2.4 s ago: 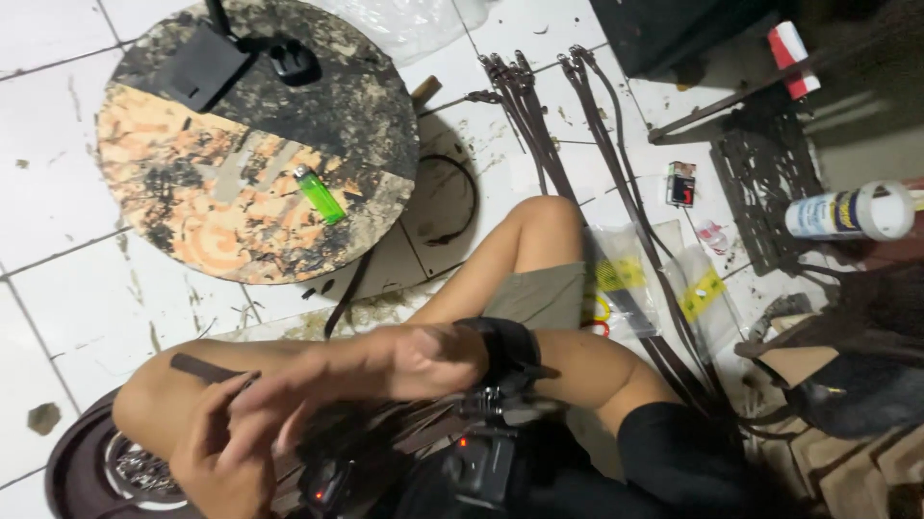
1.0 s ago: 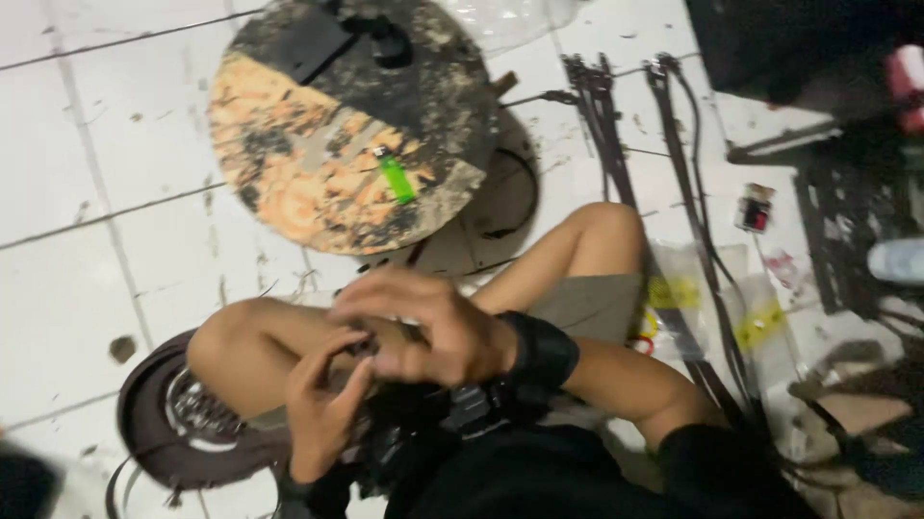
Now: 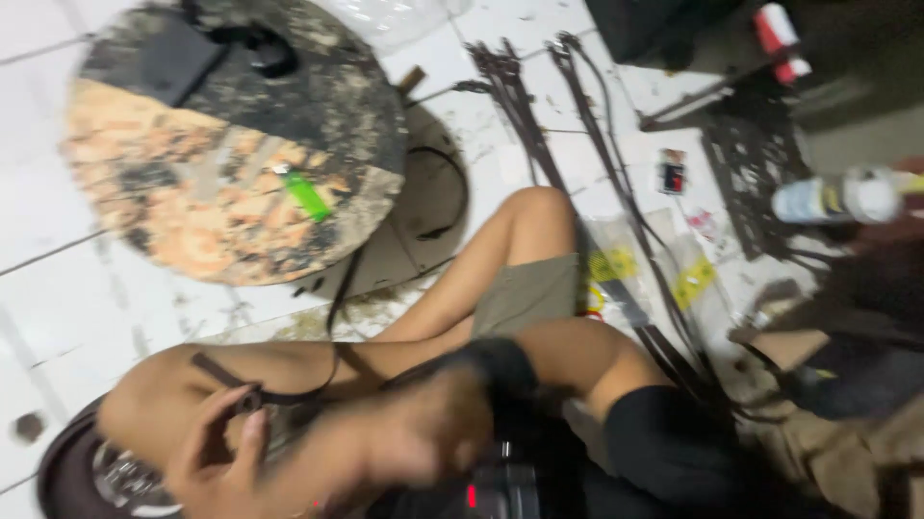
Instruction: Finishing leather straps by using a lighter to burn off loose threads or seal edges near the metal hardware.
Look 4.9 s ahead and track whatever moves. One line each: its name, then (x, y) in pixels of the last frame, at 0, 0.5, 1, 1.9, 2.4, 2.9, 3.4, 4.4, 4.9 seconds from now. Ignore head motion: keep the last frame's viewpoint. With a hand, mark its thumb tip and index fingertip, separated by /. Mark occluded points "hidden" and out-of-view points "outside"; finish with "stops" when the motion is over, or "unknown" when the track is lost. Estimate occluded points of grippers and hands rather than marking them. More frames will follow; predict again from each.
brown leather strap with metal clasps: (267, 396) (299, 355) (300, 363) (309, 360) (320, 361) (318, 362) (273, 393) (278, 361) (219, 323)
left hand: (254, 411)/(239, 394) (318, 390)/(300, 365) (297, 387)/(281, 363) (293, 376)/(296, 342) (311, 373)/(310, 347) (322, 372)/(319, 350) (197, 421)/(216, 401) (121, 416)/(124, 437) (262, 364)/(243, 335)
right hand: (336, 341)/(249, 327) (307, 351)/(295, 348) (335, 355)/(330, 355) (335, 358)/(329, 356) (338, 359)/(343, 355) (349, 358)/(330, 327) (348, 363)/(343, 349) (425, 298)/(427, 307) (387, 340)/(354, 312)

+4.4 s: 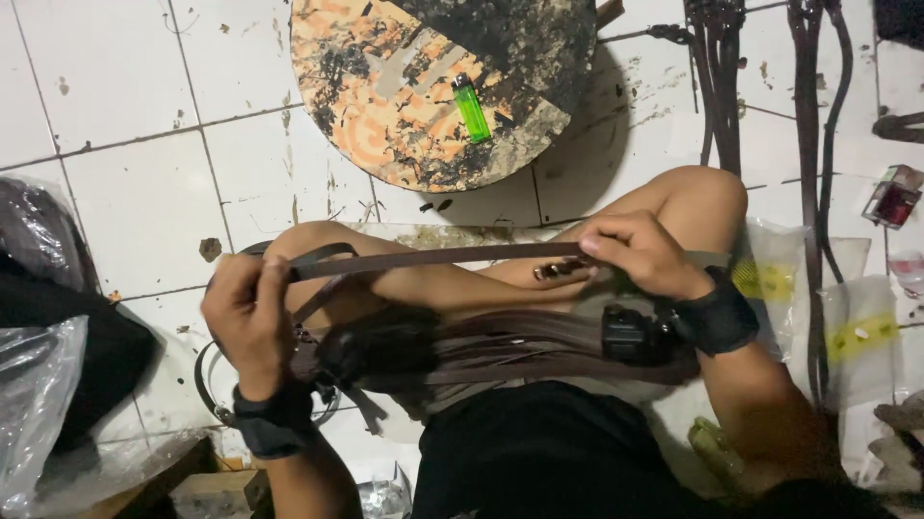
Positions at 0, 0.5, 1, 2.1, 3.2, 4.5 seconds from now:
brown leather strap with metal clasps: (426, 258) (392, 207) (481, 282) (494, 295) (491, 273) (495, 276)
left hand: (303, 258)/(301, 276) (417, 257)/(409, 225) (485, 296)/(470, 275) (514, 307)/(502, 282) (490, 277)/(484, 273) (489, 289)/(486, 293)
right hand: (578, 246)/(576, 256) (531, 276)/(506, 237) (534, 291)/(521, 262) (530, 302)/(527, 286) (568, 246)/(553, 243) (555, 244)/(541, 253)

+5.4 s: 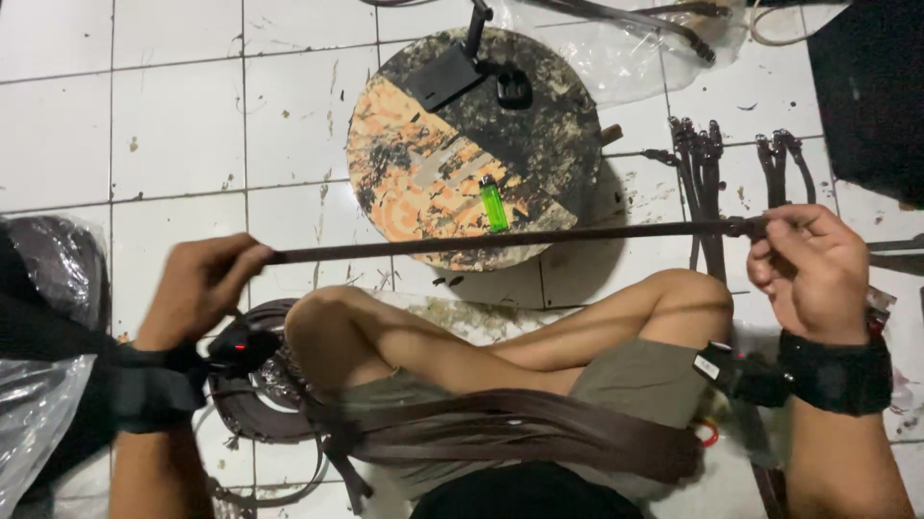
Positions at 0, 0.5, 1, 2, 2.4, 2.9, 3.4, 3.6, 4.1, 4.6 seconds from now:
green lighter: (492, 205) (492, 205) (492, 205) (492, 205) (492, 205) (492, 205) (492, 205) (492, 205) (495, 168) (546, 291)
brown leather strap with metal clasps: (498, 241) outside hidden hidden hidden hidden hidden hidden hidden hidden
brown leather strap with metal clasps: hidden hidden hidden (584, 364) (574, 365) (561, 325) (449, 326) (528, 301) (422, 287) (475, 277)
right hand: (775, 227)/(769, 224) (885, 22)/(875, 29) (700, 184)/(685, 191) (608, 352)/(600, 357) (707, 389)/(690, 390) (679, 375)/(660, 346) (581, 306)/(575, 291) (565, 284)/(560, 279) (496, 185)/(523, 171) (562, 309)/(546, 291)

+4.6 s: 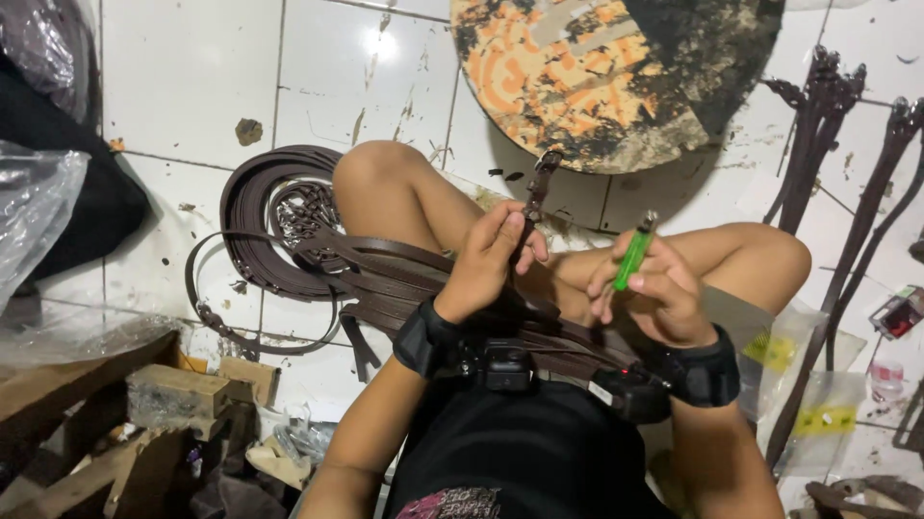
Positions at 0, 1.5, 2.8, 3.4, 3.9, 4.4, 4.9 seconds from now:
green lighter: (634, 254) (620, 268) (634, 274) (593, 270) (594, 271) (592, 272) (601, 269)
brown leather strap with metal clasps: (531, 209) (558, 236) (580, 237) stops
left hand: (515, 215)/(530, 213) (559, 250)/(576, 228) (570, 263)/(564, 238) (567, 263)/(572, 237) stops
right hand: (628, 271)/(613, 246) (578, 269)/(580, 243) (596, 261)/(596, 256) (599, 252)/(579, 270) (598, 258)/(587, 259) (587, 266)/(587, 258) (598, 258)/(577, 272)

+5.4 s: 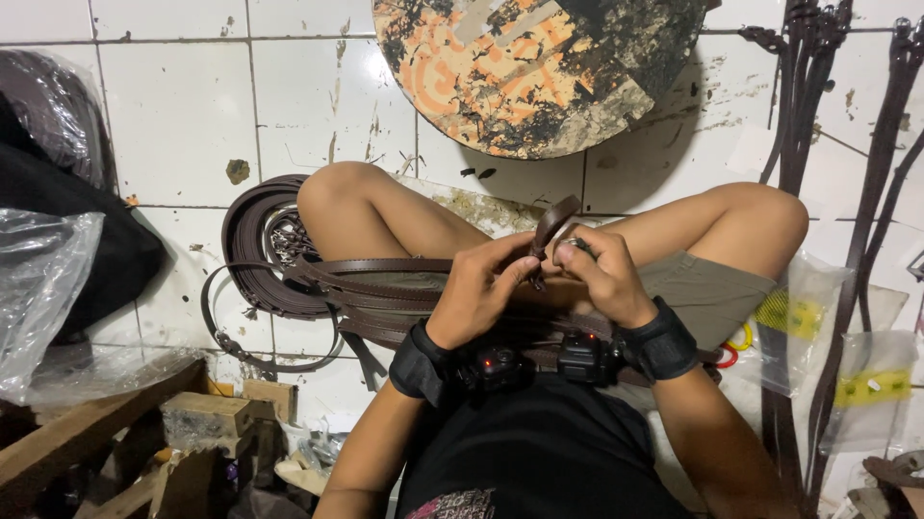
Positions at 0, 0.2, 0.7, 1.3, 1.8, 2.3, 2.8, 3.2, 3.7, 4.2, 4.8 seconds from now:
green lighter: (585, 251) (587, 252) (605, 246) (566, 257) (564, 260) (566, 262) (572, 255) (598, 253) (597, 267) (588, 272) (573, 279)
brown leather strap with metal clasps: (550, 229) (542, 226) (532, 226) (542, 231) (541, 231) (540, 231) (537, 232) (533, 229) (521, 221) (518, 218) (512, 216)
left hand: (535, 265)/(538, 234) (531, 260)/(529, 233) (529, 257)/(520, 236) (537, 265)/(530, 244) (536, 266)/(529, 244) (536, 265)/(528, 244) (535, 266)/(527, 245) (533, 266)/(526, 245) (528, 256)/(516, 236) (526, 248)/(511, 232) (518, 245)/(509, 232)
right hand: (561, 255)/(551, 252) (562, 251)/(553, 252) (577, 244)/(574, 244) (574, 235)/(557, 248) (573, 238)/(556, 253) (573, 239)/(555, 256) (576, 234)/(564, 258) (592, 246)/(567, 251) (585, 267)/(550, 234) (572, 272)/(544, 228) (555, 279)/(542, 228)

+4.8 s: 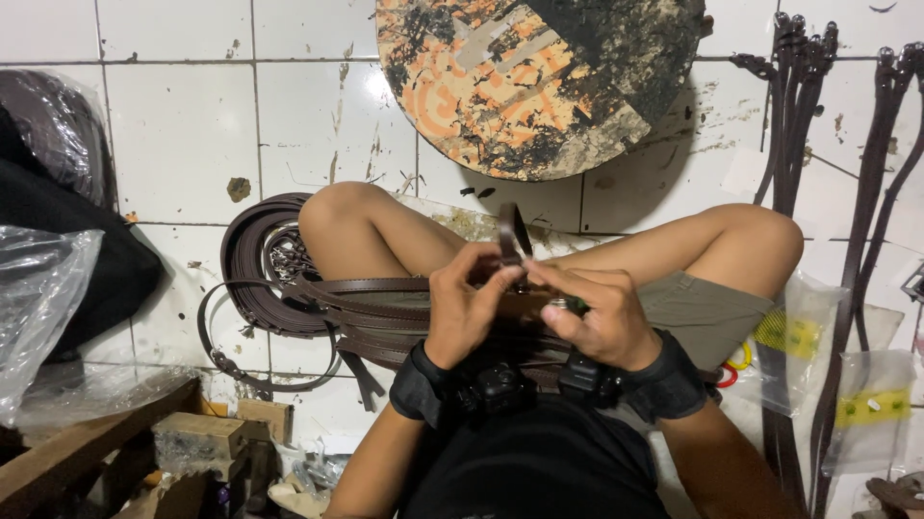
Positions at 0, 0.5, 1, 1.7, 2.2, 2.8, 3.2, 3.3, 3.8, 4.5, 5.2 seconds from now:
green lighter: (572, 306) (620, 278) (584, 260) (556, 275) (555, 274) (576, 285) (601, 272) (599, 274) (597, 255) (582, 266) (583, 262)
brown leather strap with metal clasps: (511, 242) (504, 251) (520, 258) (526, 252) (531, 251) (507, 246) (530, 236) (522, 249) (522, 249) (532, 276) (535, 277)
left hand: (517, 270)/(508, 257) (497, 270)/(507, 246) (513, 283)/(523, 262) (518, 281)/(516, 262) (521, 282)/(520, 265) (502, 262)/(499, 251) (511, 255)/(510, 231) (522, 268)/(515, 220) (517, 259)/(514, 252) (526, 275)/(532, 264) (532, 284)/(533, 263)
right hand: (553, 306)/(541, 255) (590, 269)/(590, 257) (540, 273)/(553, 276) (557, 256)/(555, 270) (564, 257)/(559, 267) (542, 294)/(545, 271) (572, 285)/(561, 289) (577, 289)/(566, 294) (580, 254)/(568, 264) (554, 266)/(551, 260) (556, 266)/(552, 259)

